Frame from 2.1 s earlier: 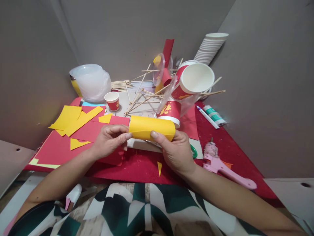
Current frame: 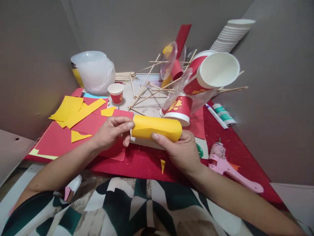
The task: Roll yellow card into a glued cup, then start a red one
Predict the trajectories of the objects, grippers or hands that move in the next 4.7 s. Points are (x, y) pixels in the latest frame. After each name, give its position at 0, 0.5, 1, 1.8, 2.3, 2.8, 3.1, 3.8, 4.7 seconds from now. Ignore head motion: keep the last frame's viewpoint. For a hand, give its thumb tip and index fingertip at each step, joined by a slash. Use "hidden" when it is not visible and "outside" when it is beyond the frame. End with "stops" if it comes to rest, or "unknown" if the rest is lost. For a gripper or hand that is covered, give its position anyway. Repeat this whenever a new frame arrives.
yellow card tube: (156, 128) (158, 128) (153, 124) (133, 96) (131, 91) (133, 93) (134, 94) (132, 97) (133, 103)
left hand: (135, 125)/(135, 130) (136, 128)/(135, 131) (136, 125)/(132, 124) (123, 110)/(118, 109) (120, 109)/(117, 106) (117, 105)/(115, 104) (118, 105)/(117, 104) (116, 103)/(113, 106) (119, 103)/(116, 105)
right hand: (151, 136)/(150, 131) (154, 134)/(153, 130) (154, 134)/(152, 127) (155, 141)/(149, 137) (154, 140)/(149, 140) (156, 143)/(152, 143) (159, 143)/(154, 144) (160, 139)/(156, 139) (164, 132)/(162, 127)

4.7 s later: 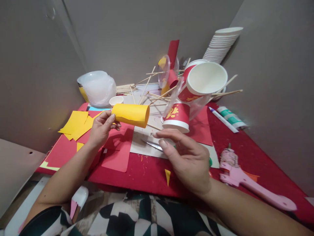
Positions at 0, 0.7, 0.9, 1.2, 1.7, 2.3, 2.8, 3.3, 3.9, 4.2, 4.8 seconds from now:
yellow card tube: (130, 115) (146, 127) (146, 128) (146, 129) (146, 129) (145, 130) (131, 116) (132, 118) (133, 118) (133, 118) (132, 115)
left hand: (117, 116)/(116, 117) (128, 132)/(127, 134) (128, 134)/(128, 136) (130, 137)/(128, 139) (132, 138)/(128, 142) (132, 136)/(128, 140) (119, 120)/(116, 124) (121, 121)/(117, 125) (121, 121)/(118, 125) (121, 121)/(118, 124) (117, 117)/(117, 118)
right hand: (160, 141)/(156, 137) (149, 141)/(148, 131) (150, 139)/(148, 136) (150, 139)/(148, 138) (150, 139)/(147, 138) (149, 137)/(146, 140) (159, 135)/(161, 120) (142, 156)/(148, 120) (143, 154)/(150, 118) (151, 145)/(157, 115) (151, 156)/(141, 140)

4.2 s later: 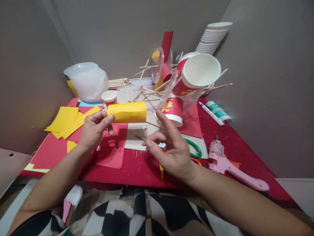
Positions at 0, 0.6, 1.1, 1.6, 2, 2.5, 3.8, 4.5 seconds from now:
yellow card tube: (127, 113) (126, 109) (122, 109) (128, 121) (133, 129) (135, 133) (120, 110) (124, 108)
left hand: (114, 117)/(111, 120) (110, 112)/(110, 113) (112, 112)/(109, 118) (124, 133)/(122, 136) (130, 139)/(127, 141) (130, 134)/(124, 148) (108, 112)/(104, 114) (110, 113)/(109, 113)
right hand: (146, 141)/(152, 108) (146, 151)/(137, 136) (151, 151)/(144, 141) (142, 143)/(137, 133) (138, 141)/(137, 136) (139, 138)/(140, 140) (150, 135)/(152, 121) (149, 129)/(151, 111)

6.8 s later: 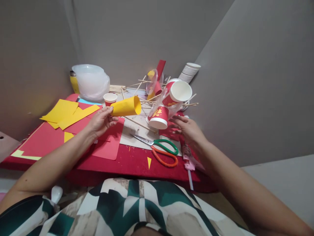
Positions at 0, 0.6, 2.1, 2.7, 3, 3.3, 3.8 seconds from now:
yellow card tube: (126, 107) (124, 108) (126, 111) (135, 119) (135, 121) stops
paper cup and stick wheel model: (168, 105) (159, 99) (152, 94) stops
left hand: (115, 108)/(113, 109) (112, 111)/(113, 109) (114, 111)/(115, 111) (127, 118)/(124, 121) (129, 120)/(125, 123) (131, 127)/(130, 121) (130, 124)/(128, 123)
right hand: (170, 120)/(170, 118) (161, 115)/(158, 115) unknown

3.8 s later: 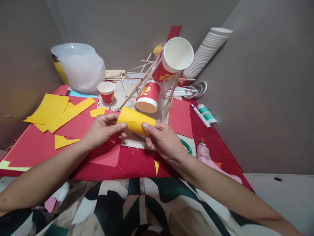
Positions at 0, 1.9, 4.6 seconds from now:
yellow card tube: (136, 122) (150, 122) (145, 134)
left hand: (130, 127)/(127, 123) (125, 127)/(126, 112) (124, 129)/(127, 131)

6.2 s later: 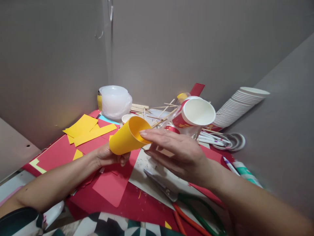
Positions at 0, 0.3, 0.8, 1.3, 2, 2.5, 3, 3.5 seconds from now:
yellow card tube: (130, 136) (134, 136) (137, 138) (138, 139) (148, 127) (143, 131) (142, 132) (140, 132)
left hand: (128, 146)/(128, 152) (127, 150)/(126, 158) (126, 152)/(129, 161) (127, 154)/(128, 162) (127, 141)/(126, 146) (135, 153)/(135, 154) (133, 148)/(130, 160) (131, 147)/(130, 150)
right hand: (152, 151)/(138, 137) (151, 152)/(141, 145) (148, 150)/(145, 150) (147, 156)/(145, 158) (149, 140)/(150, 134) (143, 140)/(143, 132) (141, 145)/(142, 136) (138, 147)/(139, 137)

